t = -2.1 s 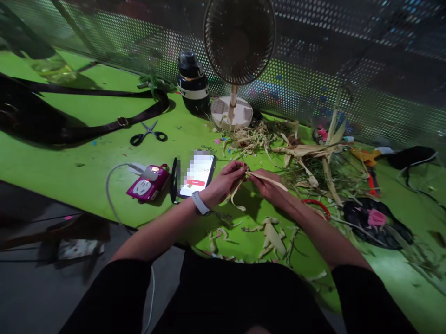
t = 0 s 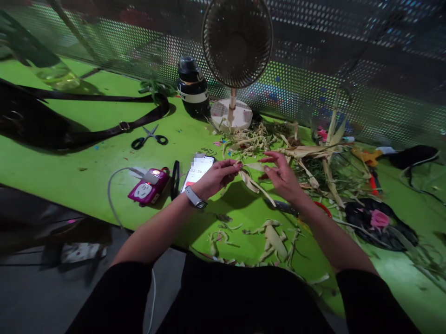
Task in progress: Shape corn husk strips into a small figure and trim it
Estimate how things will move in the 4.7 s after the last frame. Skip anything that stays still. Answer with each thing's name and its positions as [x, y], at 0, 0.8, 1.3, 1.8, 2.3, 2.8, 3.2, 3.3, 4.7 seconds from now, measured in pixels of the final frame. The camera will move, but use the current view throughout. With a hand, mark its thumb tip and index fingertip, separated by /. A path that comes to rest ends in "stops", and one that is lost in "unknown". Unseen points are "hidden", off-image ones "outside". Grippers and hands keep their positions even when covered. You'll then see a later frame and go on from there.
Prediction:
pale corn husk strip figure: [242, 169] [247, 174] [248, 176] [253, 192] [261, 199] [255, 185] [255, 182] [256, 182] [246, 169]
left hand: [242, 168]/[239, 166] [252, 178]/[247, 172] [254, 184]/[243, 172] [258, 197]/[261, 196] [263, 201]/[265, 206] [257, 181]/[261, 188] [257, 179]/[257, 188] [258, 182]/[257, 191] [248, 171]/[246, 167]
right hand: [265, 168]/[262, 155] [254, 182]/[258, 192] [254, 179]/[256, 187] [247, 183]/[242, 179] [256, 168]/[256, 166] [270, 159]/[261, 158] [260, 167]/[257, 172] [262, 166]/[258, 170] [253, 181]/[255, 175]

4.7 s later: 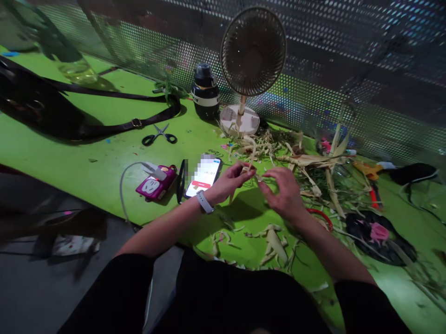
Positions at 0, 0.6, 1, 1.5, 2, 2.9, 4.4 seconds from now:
pale corn husk strip figure: [252, 172] [250, 176] [255, 183] [260, 196] [263, 195] [260, 180] [260, 186]
left hand: [255, 173]/[253, 170] [254, 173]/[252, 171] [260, 189]/[258, 188] [268, 202]/[264, 210] [268, 195]/[268, 200] [261, 179]/[261, 181] [265, 188]/[264, 187]
right hand: [258, 184]/[260, 179] [251, 189]/[255, 197] [265, 183]/[267, 181] [262, 187]/[260, 188] [277, 160]/[269, 171] [267, 167]/[263, 172] [259, 174]/[261, 177]

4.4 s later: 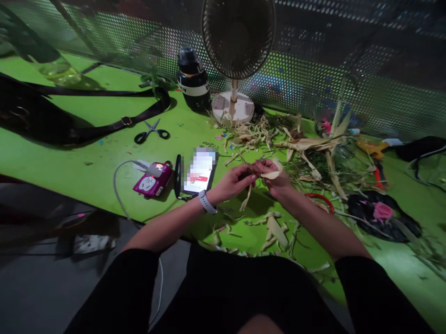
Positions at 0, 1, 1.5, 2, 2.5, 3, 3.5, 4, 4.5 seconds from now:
pale corn husk strip figure: [256, 175] [244, 168] [247, 169] [246, 166] [250, 164] [253, 167] [256, 173] [236, 155] [251, 162]
left hand: [260, 177]/[260, 176] [247, 160]/[250, 155] [253, 165]/[256, 160] [250, 161]/[253, 158] [255, 166]/[254, 164] [256, 171]/[253, 177] [259, 172]/[257, 181] [241, 151]/[240, 146] [251, 167]/[255, 162]
right hand: [255, 163]/[257, 166] [239, 182]/[238, 183] [241, 183]/[243, 191] [239, 186]/[244, 194] [260, 159]/[257, 178] [264, 158]/[267, 172] [261, 158]/[257, 167] [251, 166]/[243, 170] [260, 163]/[258, 166]

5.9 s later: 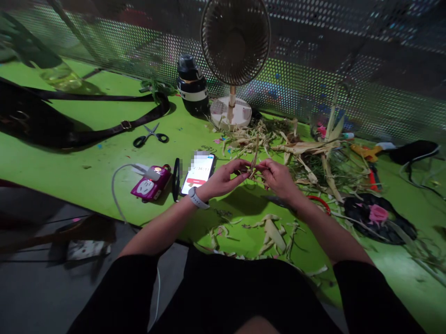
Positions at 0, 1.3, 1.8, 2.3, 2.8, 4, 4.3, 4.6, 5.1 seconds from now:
pale corn husk strip figure: [252, 169] [254, 171] [247, 167] [248, 171] [250, 174] [251, 174] [252, 173] [253, 175] [251, 178]
left hand: [250, 176]/[255, 169] [252, 177]/[251, 175] [246, 167]/[242, 167] [252, 173]/[242, 168] [250, 179]/[245, 174] [252, 171]/[245, 168] [254, 175]/[245, 170] [256, 179]/[246, 173] [254, 187]/[249, 182]
right hand: [257, 167]/[256, 172] [256, 166]/[258, 170] [262, 170]/[259, 162] [251, 176]/[251, 177] [251, 174]/[259, 170] [258, 177]/[252, 174] [258, 178]/[255, 179] [256, 175]/[257, 167] [250, 177]/[253, 174]

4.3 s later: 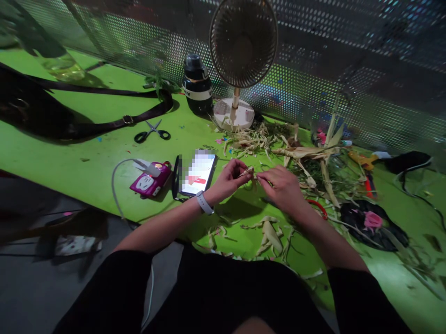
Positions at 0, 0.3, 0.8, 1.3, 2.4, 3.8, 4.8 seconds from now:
pale corn husk strip figure: [253, 174] [254, 176] [252, 179] [259, 185] [256, 184] [242, 172] [245, 168]
left hand: [255, 176]/[246, 170] [257, 180]/[247, 174] [254, 188]/[250, 183] [258, 193]/[254, 188] [258, 186]/[264, 191] [247, 162]/[246, 168] [248, 167]/[242, 166]
right hand: [258, 179]/[255, 180] [257, 176]/[258, 169] [251, 177]/[254, 175] [260, 167]/[257, 171] [255, 168]/[256, 169] [238, 189]/[242, 196] [252, 181]/[256, 187]

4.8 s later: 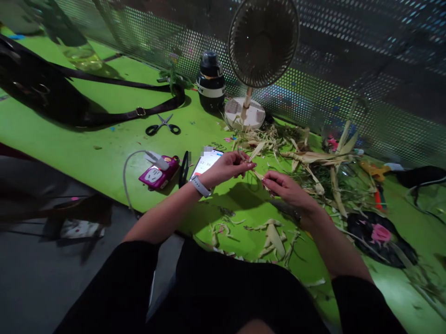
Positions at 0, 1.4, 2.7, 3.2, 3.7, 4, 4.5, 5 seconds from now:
pale corn husk strip figure: [254, 169] [260, 173] [257, 168] [256, 174] [260, 193] [262, 196] [263, 182] [258, 171]
left hand: [258, 168]/[251, 167] [260, 167]/[265, 170] [262, 172]/[257, 175] [260, 173]/[256, 178] [268, 198]/[261, 203] [268, 200]/[264, 207] [268, 182]/[262, 190] [257, 163]/[261, 170]
right hand: [260, 182]/[264, 189] [276, 175]/[276, 180] [265, 171]/[270, 188] [260, 187]/[269, 194] [260, 181]/[265, 195] [257, 174]/[266, 190] [267, 171]/[274, 188] [271, 166]/[267, 186]

